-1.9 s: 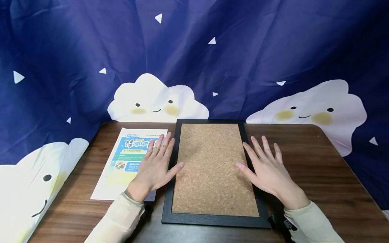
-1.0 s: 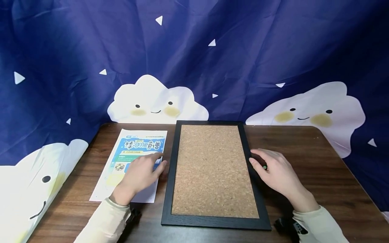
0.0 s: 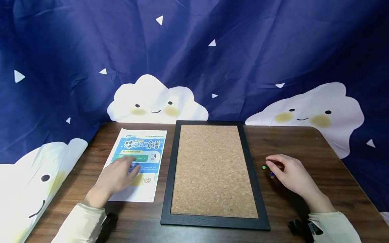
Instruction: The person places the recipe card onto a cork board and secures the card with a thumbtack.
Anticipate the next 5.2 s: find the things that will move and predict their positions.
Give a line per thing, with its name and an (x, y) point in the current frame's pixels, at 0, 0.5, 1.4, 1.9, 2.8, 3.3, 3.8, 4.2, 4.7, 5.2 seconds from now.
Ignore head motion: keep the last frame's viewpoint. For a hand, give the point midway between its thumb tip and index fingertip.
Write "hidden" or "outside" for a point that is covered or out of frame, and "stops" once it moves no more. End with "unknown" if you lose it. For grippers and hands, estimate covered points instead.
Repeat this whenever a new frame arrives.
colorful printed recipe card: (132, 163) (132, 163) (133, 163) (133, 163) (135, 164) (133, 159) (145, 158) (159, 159) (174, 160) (185, 161)
left hand: (143, 164) (129, 161) (118, 162) (117, 161) (111, 160) (109, 158) (124, 158) (138, 158) (153, 160) (164, 161)
right hand: (270, 161) (275, 164) (272, 166) (272, 166) (274, 164) (274, 162) (272, 160) (267, 157) (260, 155) (253, 153)

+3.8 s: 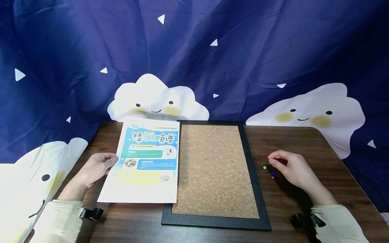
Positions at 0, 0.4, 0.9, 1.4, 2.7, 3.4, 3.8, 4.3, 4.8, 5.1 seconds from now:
colorful printed recipe card: (145, 158) (159, 159) (175, 160) (186, 161) (208, 161) (214, 163) stops
left hand: (124, 157) (139, 158) (154, 160) (164, 161) (187, 159) (192, 159) (191, 160) (186, 155) (196, 162) (196, 165)
right hand: (273, 160) (268, 158) (261, 156) (254, 153) (244, 148) (238, 147) (238, 146) (235, 144) (231, 143) (226, 142)

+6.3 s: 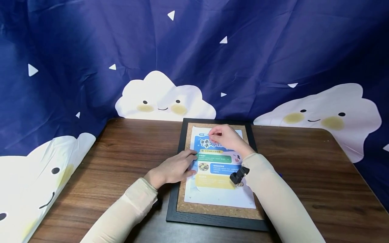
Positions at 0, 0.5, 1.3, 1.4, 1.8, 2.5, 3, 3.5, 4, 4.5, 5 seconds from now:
red thumbtack: hidden (204, 133) (197, 130) (196, 130) (195, 130) hidden hidden (195, 131) stops
right hand: (214, 135) (209, 133) (201, 129) (201, 129) (199, 129) (198, 129) (199, 129) (202, 132) (201, 133) (210, 148) (229, 157)

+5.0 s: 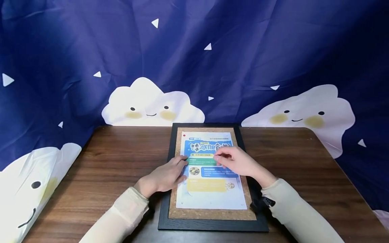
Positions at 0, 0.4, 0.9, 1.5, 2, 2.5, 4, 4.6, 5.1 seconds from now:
green thumbtack: (260, 168) (260, 168) (260, 168) (260, 168) (261, 168) hidden hidden hidden (228, 136)
right hand: (219, 159) (238, 167) (257, 166) (269, 163) (265, 168) (263, 163) (243, 140) (235, 136) (233, 135)

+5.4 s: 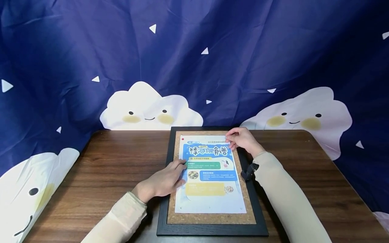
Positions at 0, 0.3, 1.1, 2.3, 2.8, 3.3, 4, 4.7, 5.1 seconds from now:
right hand: (231, 136) (230, 137) (229, 138) (229, 139) (229, 139) (230, 140) (233, 137) (252, 147) (267, 165)

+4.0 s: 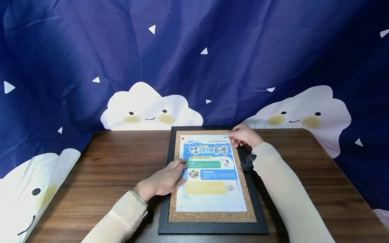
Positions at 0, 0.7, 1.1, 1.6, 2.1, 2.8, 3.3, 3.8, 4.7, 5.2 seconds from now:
blue thumbtack: hidden (268, 176) (268, 176) (267, 175) (257, 177) (241, 181) (214, 184) (196, 194) (180, 204) (180, 206)
right hand: (233, 136) (252, 146) (267, 164) (270, 176) (273, 175) (245, 181) (219, 186) (201, 195) (186, 204) (186, 206)

